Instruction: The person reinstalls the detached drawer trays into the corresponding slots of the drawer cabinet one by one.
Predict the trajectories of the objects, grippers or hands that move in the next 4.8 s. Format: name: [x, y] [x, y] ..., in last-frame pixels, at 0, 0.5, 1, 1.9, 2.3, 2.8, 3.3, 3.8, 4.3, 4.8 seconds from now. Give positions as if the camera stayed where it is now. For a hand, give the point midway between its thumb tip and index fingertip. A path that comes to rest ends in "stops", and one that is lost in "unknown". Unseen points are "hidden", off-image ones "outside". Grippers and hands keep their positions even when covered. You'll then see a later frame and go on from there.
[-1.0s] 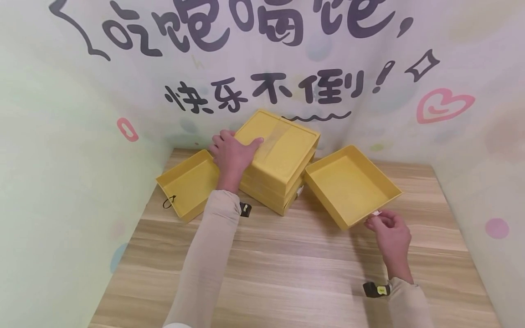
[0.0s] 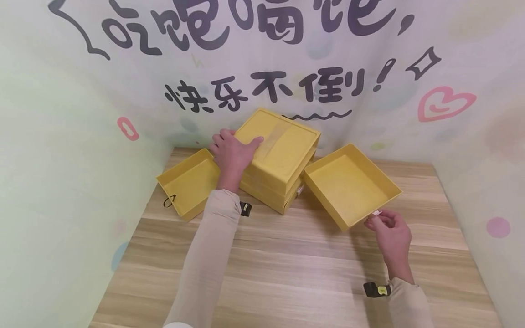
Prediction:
yellow drawer tray with white handle: [352, 186] [350, 186] [345, 187] [337, 191] [333, 194] [330, 195] [328, 196] [326, 196] stops
right hand: [372, 213] [371, 212] [368, 214] [361, 216] [358, 217] [357, 217] [356, 216] [354, 213] [350, 211] [349, 209]

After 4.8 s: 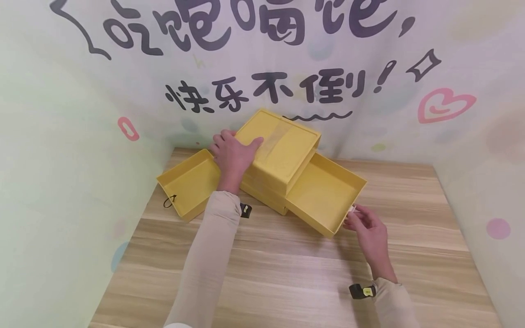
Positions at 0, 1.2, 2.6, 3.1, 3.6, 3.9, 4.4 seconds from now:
yellow drawer tray with white handle: [324, 193] [320, 190] [316, 188] [314, 186] [312, 185] stops
right hand: [350, 210] [343, 202] [334, 197] [330, 194] [326, 192] [324, 191] [318, 188]

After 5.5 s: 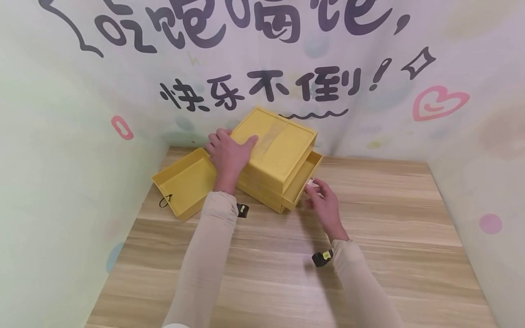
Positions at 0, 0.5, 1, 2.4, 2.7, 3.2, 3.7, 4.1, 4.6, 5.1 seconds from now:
left hand: [242, 135] [242, 135] [241, 135] [243, 136] [242, 136] [242, 135] [232, 135] [214, 139] [181, 155] [158, 182]
right hand: [308, 183] [305, 181] [303, 180] [297, 176] [296, 176] [296, 178] [300, 178] [309, 164] [319, 138] [311, 131]

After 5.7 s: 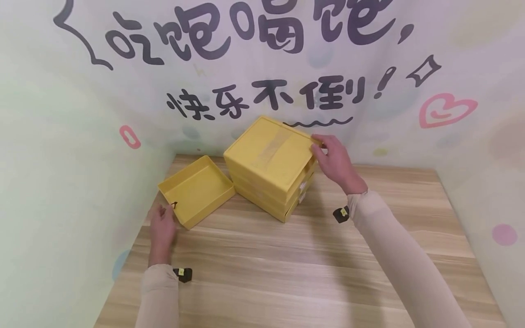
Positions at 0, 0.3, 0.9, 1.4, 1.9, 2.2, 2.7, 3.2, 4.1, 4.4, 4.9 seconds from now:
yellow drawer tray with white handle: [301, 189] [301, 191] [306, 199] [307, 204] [304, 208] [303, 209] [303, 209] [304, 208] [304, 213] stops
yellow drawer cabinet: [273, 168] [274, 169] [284, 172] [290, 174] [293, 175] [293, 176] [293, 175] [294, 175] [299, 178] [301, 178] [305, 179]
left hand: [162, 205] [163, 205] [168, 209] [171, 212] [174, 212] stops
right hand: [312, 141] [314, 145] [325, 156] [331, 163] [332, 169] [332, 168] [319, 146] [313, 144] [318, 151] [320, 154] [326, 157]

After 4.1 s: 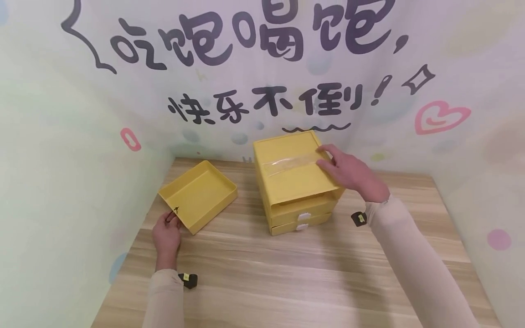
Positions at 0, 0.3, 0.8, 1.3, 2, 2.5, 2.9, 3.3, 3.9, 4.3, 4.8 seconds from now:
yellow drawer cabinet: [298, 181] [300, 182] [304, 183] [306, 183] [308, 182] [308, 182] [310, 182] [313, 182] [318, 182] [323, 182] [329, 180]
yellow drawer tray with black loop: [199, 196] [200, 196] [202, 198] [205, 197] [209, 194] [210, 193] [213, 193] [215, 191] [220, 186] [224, 183] [232, 180]
left hand: [172, 214] [172, 213] [176, 214] [178, 213] [178, 210] [180, 209] [183, 210] [183, 207] [184, 200] [188, 196] [195, 192]
right hand: [316, 156] [318, 158] [324, 161] [332, 165] [338, 167] [337, 140] [341, 142] [349, 144] [364, 148] [372, 151] [383, 157]

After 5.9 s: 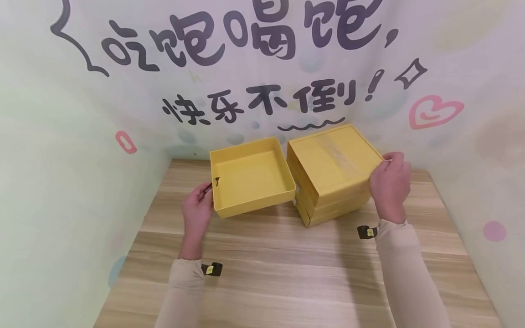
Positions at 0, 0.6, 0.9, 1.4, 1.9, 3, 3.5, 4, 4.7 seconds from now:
yellow drawer tray with black loop: [252, 177] [261, 176] [265, 176] [267, 176] [269, 177] [276, 176] [278, 175] [281, 176] [284, 175]
left hand: [213, 186] [221, 183] [225, 182] [226, 182] [229, 183] [243, 181] [247, 181] [254, 181] [258, 179]

